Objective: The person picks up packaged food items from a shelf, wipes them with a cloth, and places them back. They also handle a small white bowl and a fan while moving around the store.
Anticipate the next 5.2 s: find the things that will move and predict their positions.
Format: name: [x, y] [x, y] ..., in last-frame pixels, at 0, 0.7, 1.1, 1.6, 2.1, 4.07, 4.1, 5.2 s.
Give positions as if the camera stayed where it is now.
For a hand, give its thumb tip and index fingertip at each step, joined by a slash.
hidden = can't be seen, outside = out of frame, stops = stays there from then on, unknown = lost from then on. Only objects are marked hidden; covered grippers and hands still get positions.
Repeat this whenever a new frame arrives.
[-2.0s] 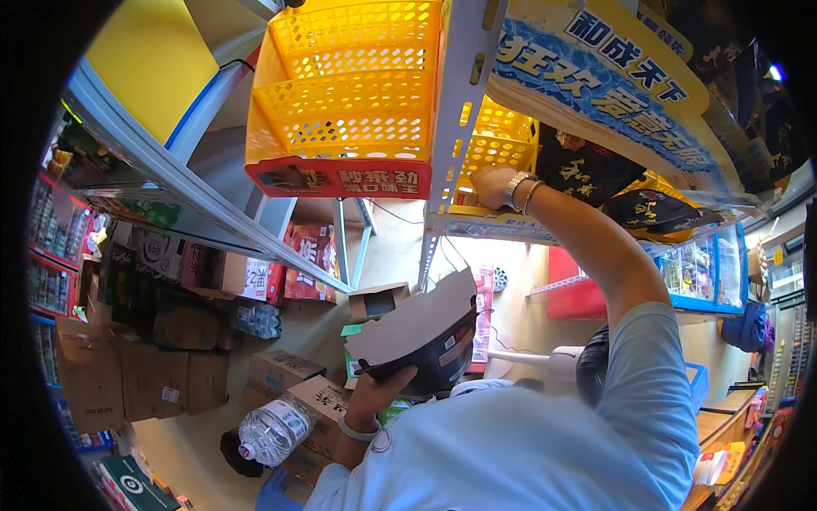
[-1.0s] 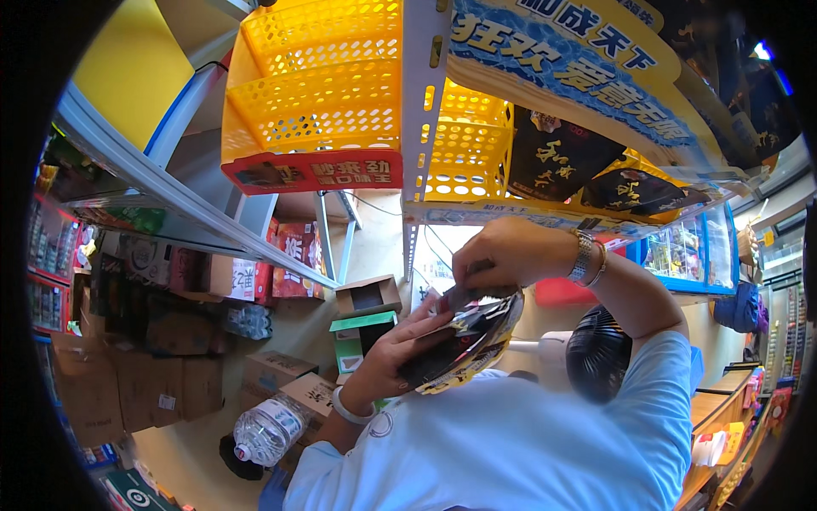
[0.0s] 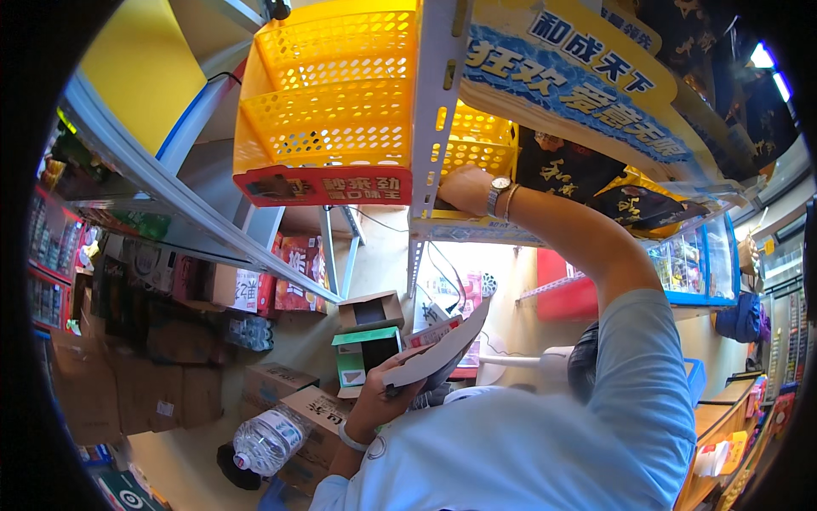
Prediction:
gray patterned cloth: [443, 202] [447, 196] [446, 176] hidden hidden [556, 227] [556, 223] [546, 190]
stack of black snack packets: [440, 350] [435, 347] [436, 341] [431, 344] [412, 349] [535, 201] [531, 194] [516, 161]
small printed cards: [431, 333] [425, 330] hidden hidden hidden [390, 277] [390, 279] [394, 301]
left hand: [423, 381]/[424, 364] [420, 378]/[421, 357] [420, 372]/[418, 349] [418, 372]/[413, 352] [403, 377]/[393, 362] [394, 308]/[389, 285] [390, 308]/[386, 286] [386, 323]/[386, 308]
right hand: [451, 199]/[449, 196] [452, 209]/[453, 196] [457, 180]/[438, 169] [439, 120]/[443, 114] [439, 118]/[444, 111] [573, 199]/[565, 172] [573, 193]/[568, 166] [569, 162]/[566, 144]

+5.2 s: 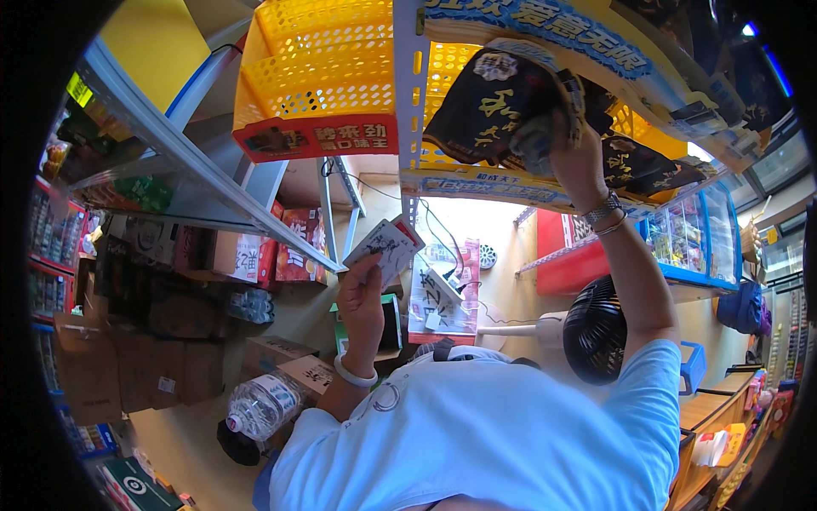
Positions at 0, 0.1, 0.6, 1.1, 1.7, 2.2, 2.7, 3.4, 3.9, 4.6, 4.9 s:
gray patterned cloth: [534, 143] [518, 150] [500, 207] [546, 367] [562, 472] [591, 503] [616, 484] [627, 489] [629, 482] outside outside
stack of black snack packets: [498, 109] [484, 112] [470, 125] stops
small printed cards: [384, 250] [381, 254] [421, 257] [592, 335] [599, 475] [601, 498] [619, 489] [634, 490] [634, 493] outside outside
left hand: [377, 273]/[377, 257] [375, 276]/[375, 260] [399, 266]/[375, 232] [531, 313]/[548, 274] [600, 417]/[596, 428] [599, 468]/[589, 480] [617, 474]/[605, 488] [625, 477]/[619, 480] [636, 470]/[628, 486] outside [617, 502]/[624, 497]
right hand: [554, 116]/[552, 100] [533, 121]/[528, 104] [505, 168]/[548, 142] [564, 338]/[567, 324] [580, 453]/[584, 439] [607, 502]/[608, 499] [618, 482]/[627, 483] [629, 488]/[629, 484] [618, 486]/[627, 482] outside outside

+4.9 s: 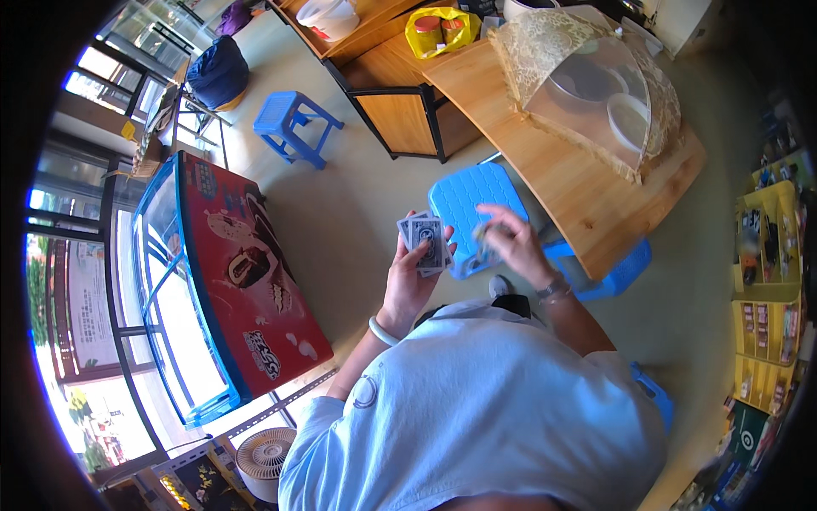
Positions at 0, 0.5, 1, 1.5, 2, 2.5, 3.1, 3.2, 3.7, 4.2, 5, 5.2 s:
gray patterned cloth: [484, 238] [449, 260] [486, 240] [573, 263] [556, 236] [434, 234] [351, 232] [344, 218] [286, 145] [277, 108] [289, 37] [291, 4]
small printed cards: [423, 243] [430, 235] [483, 223] [590, 221] [602, 239] stops
left hand: [424, 240]/[415, 213] [401, 229]/[415, 206] [448, 217]/[458, 201] [487, 242]/[489, 230] [469, 260]/[475, 252] [385, 287]/[392, 278] [283, 265]/[288, 257] [287, 263]/[292, 256] [267, 193]/[274, 188] [282, 118]/[292, 117] [276, 28]/[282, 28] outside
right hand: [487, 232]/[479, 210] [444, 273]/[434, 242] [494, 249]/[489, 234] [586, 243]/[579, 246] [562, 212]/[550, 218] [428, 203]/[419, 220] [351, 200]/[341, 214] [345, 188]/[333, 205] [286, 124]/[275, 144] [275, 90]/[278, 96] [301, 43]/[303, 41] [303, 16]/[308, 4]

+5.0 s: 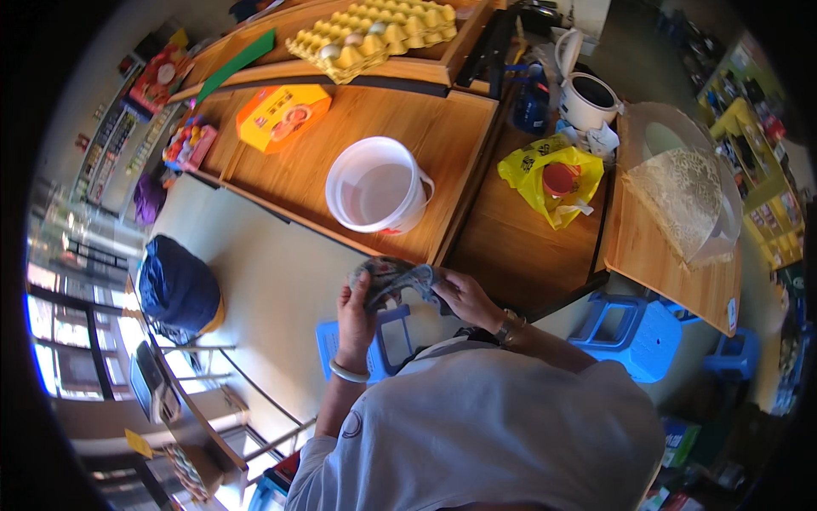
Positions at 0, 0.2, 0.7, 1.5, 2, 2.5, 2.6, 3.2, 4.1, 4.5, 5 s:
gray patterned cloth: [400, 281] [357, 206] [387, 190] [393, 192] [378, 183] [387, 196] [388, 196] [384, 214] [375, 178] [385, 198] [370, 194]
left hand: [364, 273]/[372, 267] [329, 196]/[336, 190] [394, 203]/[401, 191] [389, 174]/[392, 174] [368, 161]/[373, 162] [377, 193]/[380, 191] [376, 207]/[379, 202] [402, 198]/[405, 199] [369, 160]/[373, 164] [362, 193]/[368, 189] [372, 185]/[389, 193]
right hand: [432, 285]/[425, 277] [415, 235]/[413, 205] [498, 287]/[518, 282] [413, 197]/[415, 183] [391, 197]/[390, 183] [394, 186]/[395, 179] [394, 186]/[395, 181] [385, 196]/[384, 182] [371, 189]/[377, 186] [394, 202]/[397, 201] [371, 192]/[368, 191]

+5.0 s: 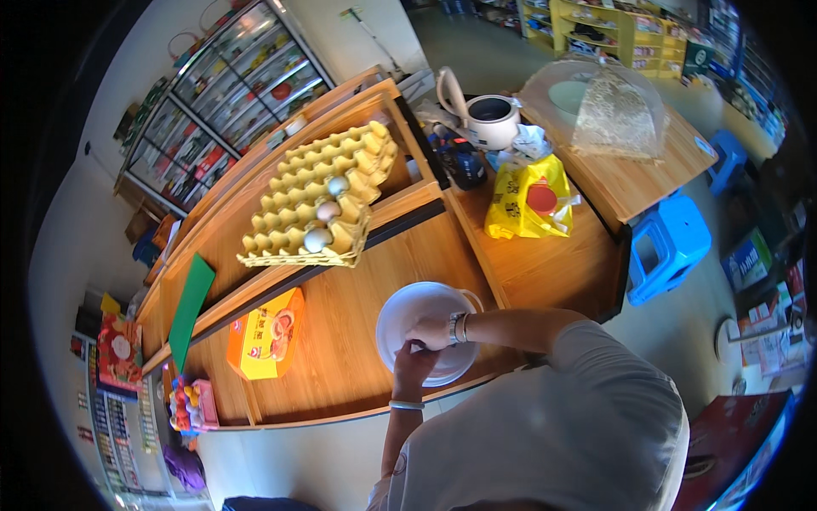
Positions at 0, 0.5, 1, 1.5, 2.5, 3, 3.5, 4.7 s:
gray patterned cloth: [416, 345] [421, 334] [412, 330] [424, 326] [416, 329] [429, 322] [429, 326] [412, 337]
left hand: [409, 337]/[427, 330] [408, 322]/[427, 323] [402, 321]/[418, 316] [435, 324]/[440, 330] [412, 322]/[416, 339] [423, 315]/[431, 325] [416, 320]/[422, 324] [391, 326]/[399, 332]
right hand: [419, 343]/[414, 345] [415, 316]/[411, 314] [406, 310]/[411, 315] [411, 314]/[409, 316] [405, 333]/[416, 323] [422, 308]/[422, 321] [423, 306]/[427, 324] [399, 318]/[395, 327]

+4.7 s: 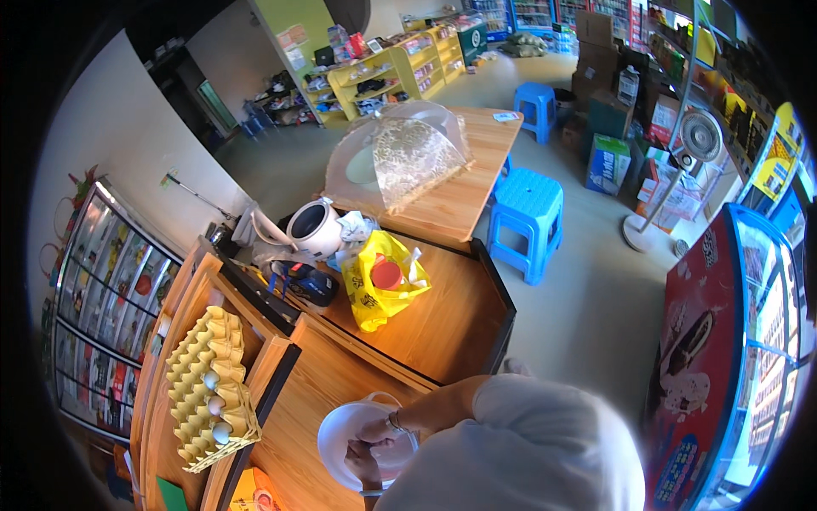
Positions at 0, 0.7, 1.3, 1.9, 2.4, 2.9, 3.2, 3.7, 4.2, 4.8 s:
gray patterned cloth: [370, 446] [401, 410] [442, 357] [623, 283] [653, 246] [663, 194] [667, 204] [724, 205] [746, 231] [742, 227]
left hand: [347, 447]/[357, 448] [362, 414]/[357, 411] [445, 347]/[423, 330] [621, 299]/[612, 287] [645, 248]/[643, 244] [654, 184]/[655, 183] [676, 189]/[678, 186] [708, 195]/[711, 193] [732, 125]/[732, 121] [744, 142]/[746, 135]
right hand: [348, 438]/[350, 446] [355, 443]/[353, 443] [454, 342]/[448, 339] [636, 252]/[629, 252] [671, 233]/[670, 231] [666, 209]/[670, 200] [670, 219]/[671, 214] [737, 210]/[735, 210] [756, 233]/[754, 231] [752, 234]/[752, 234]

